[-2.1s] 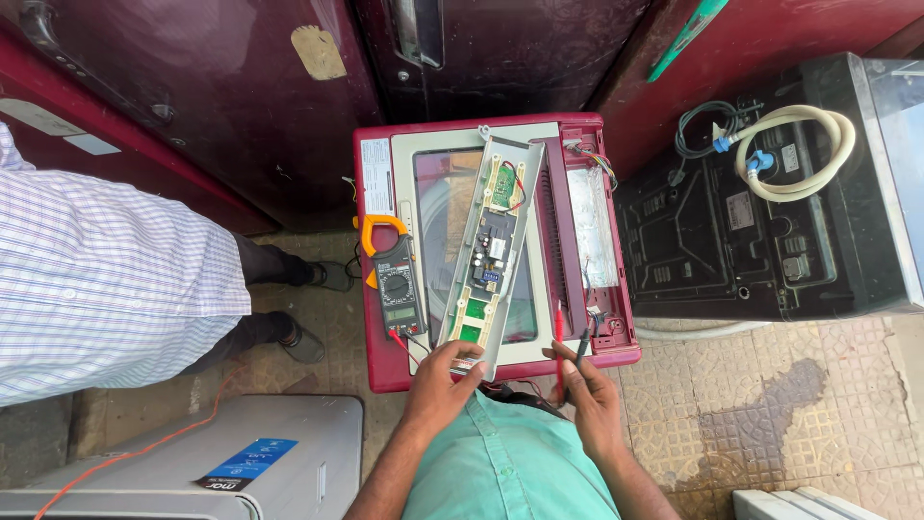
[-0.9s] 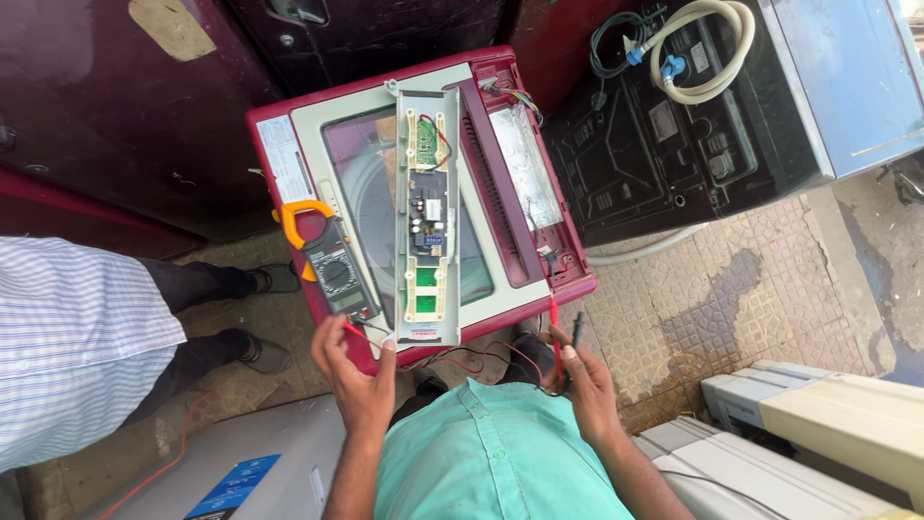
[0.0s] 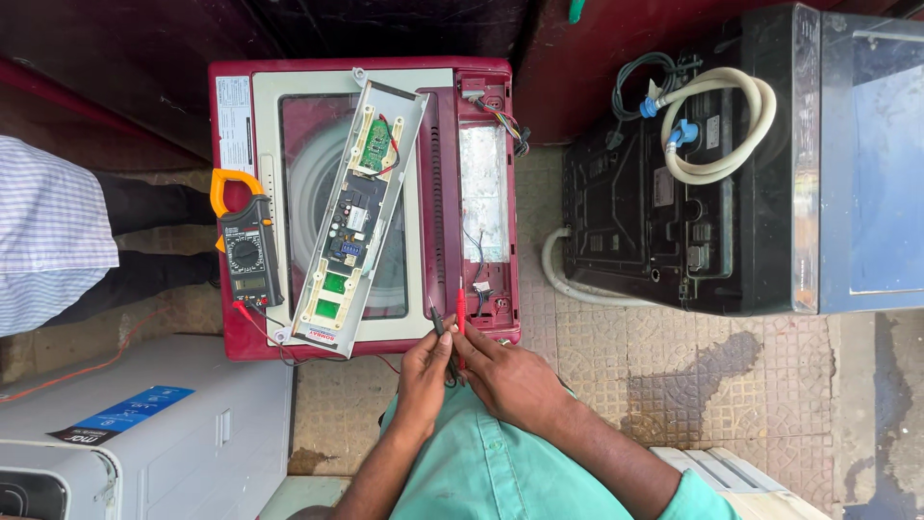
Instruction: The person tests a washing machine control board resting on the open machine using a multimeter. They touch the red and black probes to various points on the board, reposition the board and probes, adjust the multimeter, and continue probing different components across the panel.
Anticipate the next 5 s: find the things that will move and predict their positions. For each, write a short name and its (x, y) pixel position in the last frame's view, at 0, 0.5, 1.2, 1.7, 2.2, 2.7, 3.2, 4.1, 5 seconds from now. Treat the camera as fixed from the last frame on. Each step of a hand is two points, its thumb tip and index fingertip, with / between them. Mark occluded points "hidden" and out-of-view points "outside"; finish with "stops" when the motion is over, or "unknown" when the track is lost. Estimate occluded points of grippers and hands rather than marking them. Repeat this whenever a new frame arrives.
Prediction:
pair of red and black multimeter probes: (452, 321) (433, 313) (441, 332) (479, 295) (467, 298) (463, 301) (440, 304) (438, 309) (433, 308)
thin wires with small white connectors: (481, 289) (481, 289) (494, 243) (510, 294) (487, 300) (470, 311) (448, 333) (440, 323) (438, 318)
left hand: (447, 334)/(459, 317) (434, 327)/(440, 314) (451, 346)/(451, 333) (481, 316)/(484, 306) (466, 321)/(470, 310) (464, 319)/(469, 311) (440, 312)/(452, 299) (438, 318)/(449, 306) (433, 318)/(448, 302)
right hand: (471, 379)/(459, 328) (507, 291)/(502, 279) (499, 242)/(495, 235) (522, 268)/(513, 271) (512, 279)/(502, 277) (489, 293)/(483, 293) (474, 320)/(460, 314) (463, 305)/(456, 295) (466, 312)/(452, 297)

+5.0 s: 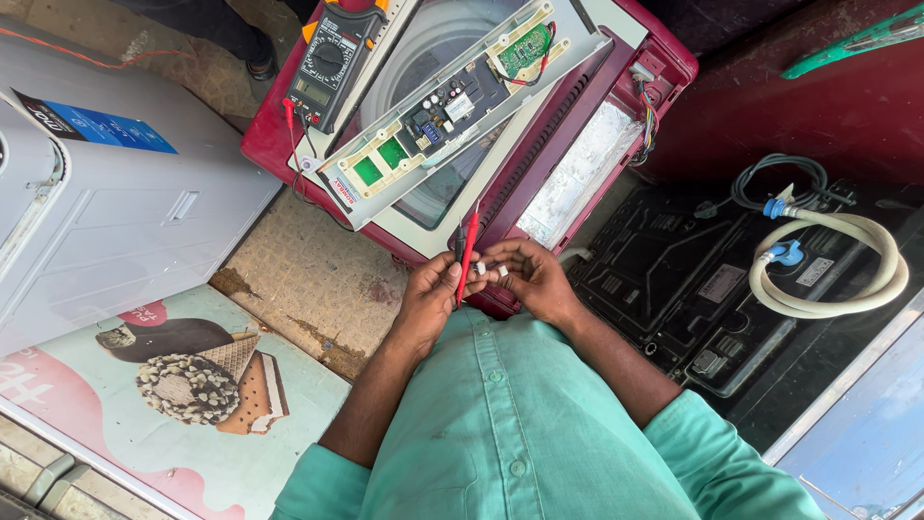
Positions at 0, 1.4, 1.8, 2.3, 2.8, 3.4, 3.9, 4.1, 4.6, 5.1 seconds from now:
pair of red and black multimeter probes: (465, 248) (437, 270) (445, 297) (508, 244) (572, 206) (577, 182) (575, 173) (573, 174) (569, 178) (570, 182)
thin wires with small white connectors: (491, 270) (542, 236) (542, 236) (542, 236) hidden hidden hidden hidden hidden hidden
multicolored wire harness with dark connectors: (645, 142) (644, 137) (616, 183) (640, 133) (620, 127) (596, 131) (596, 126) (590, 129) (588, 134) (588, 140)
left hand: (461, 257)/(480, 253) (440, 279)/(451, 268) (451, 312)/(458, 298) (506, 259)/(519, 250) (561, 230)/(559, 220) (577, 199)/(568, 203) (575, 192)/(565, 197) (572, 195)/(564, 198) (570, 198)/(559, 202) (569, 202)/(565, 206)
right hand: (489, 272)/(486, 251) (616, 179)/(643, 120) (593, 192)/(590, 194) (656, 136)/(613, 141) (630, 109)/(608, 124) (602, 124)/(584, 139) (597, 121)/(580, 136) (591, 126)/(576, 141) (591, 128)/(576, 143) (590, 144)/(575, 150)

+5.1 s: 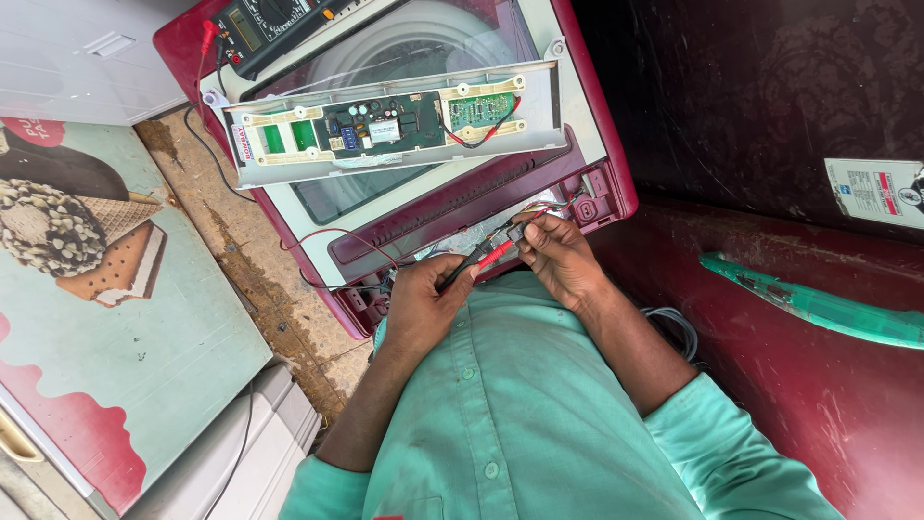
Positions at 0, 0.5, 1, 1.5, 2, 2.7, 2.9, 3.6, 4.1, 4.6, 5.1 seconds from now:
left hand: (475, 273)/(472, 272) (467, 271)/(461, 264) (478, 277)/(475, 267) (482, 275)/(479, 272) (490, 265)/(485, 270) (488, 271)/(483, 272) (487, 271)/(485, 263) (499, 271)/(494, 257) (491, 275)/(492, 265) stops

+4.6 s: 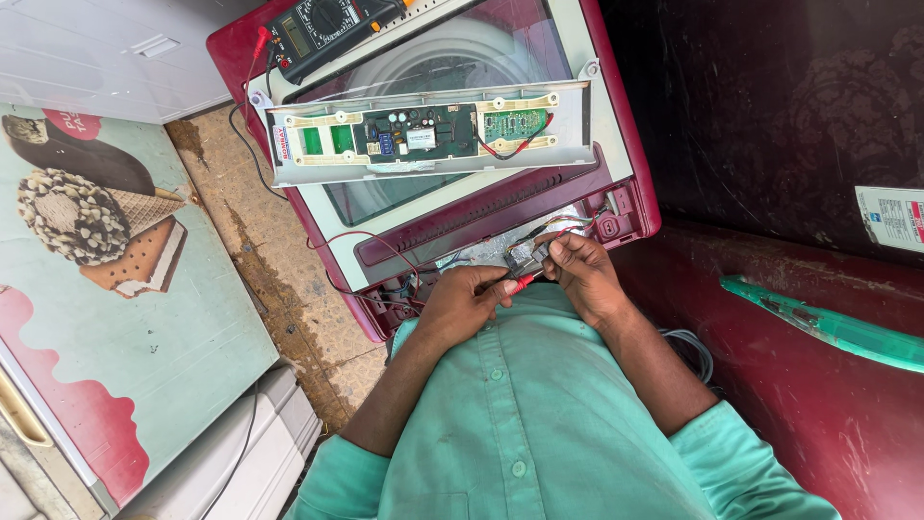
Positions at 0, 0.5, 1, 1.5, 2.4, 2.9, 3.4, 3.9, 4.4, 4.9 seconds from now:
pair of red and black multimeter probes: (518, 279) (519, 279) (518, 280) (518, 278) (500, 281) (497, 282) (495, 280) (494, 278) (497, 274) (500, 271)
left hand: (514, 287)/(515, 281) (513, 288)/(516, 281) (513, 286)/(514, 278) (517, 287)/(511, 258) (503, 294)/(496, 277) (500, 296)/(496, 278) (497, 295)/(486, 282) (495, 292)/(483, 282) (500, 287)/(487, 276) (503, 286)/(489, 268)

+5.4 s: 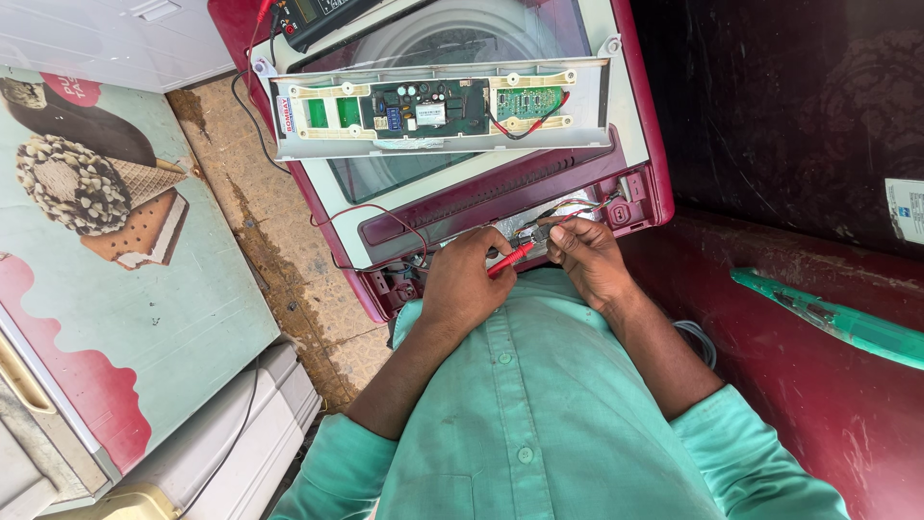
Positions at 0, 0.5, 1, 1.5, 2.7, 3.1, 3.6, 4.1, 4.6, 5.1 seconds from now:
pair of red and black multimeter probes: (507, 257) (507, 254) (508, 255) (505, 257) (455, 271) (451, 274) (466, 279) (505, 261) stops
left hand: (511, 271)/(502, 252) (512, 270)/(501, 251) (509, 270)/(502, 254) (505, 274)/(498, 261) (460, 283)/(455, 272) (458, 287)/(454, 274) (479, 296)/(468, 280) (519, 280)/(509, 263) (521, 270)/(508, 256) (517, 268)/(506, 256)
right hand: (554, 229)/(540, 224) (553, 228)/(541, 223) (552, 228)/(541, 225) (557, 227)/(545, 225) (558, 272)/(563, 252) (540, 260)/(526, 241) (541, 247)/(533, 228) (552, 236)/(555, 216) stops

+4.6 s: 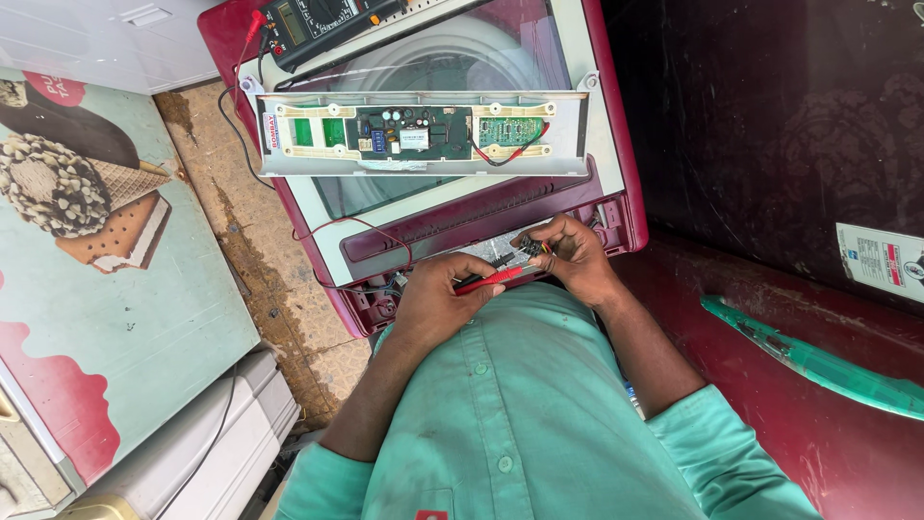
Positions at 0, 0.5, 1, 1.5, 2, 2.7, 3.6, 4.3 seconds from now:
left hand: (502, 291)/(490, 277) (498, 289)/(488, 276) (490, 289)/(482, 277) (490, 292)/(479, 283) (484, 291)/(473, 283) (482, 293)/(473, 282) (488, 291)/(477, 282) (495, 286)/(484, 275)

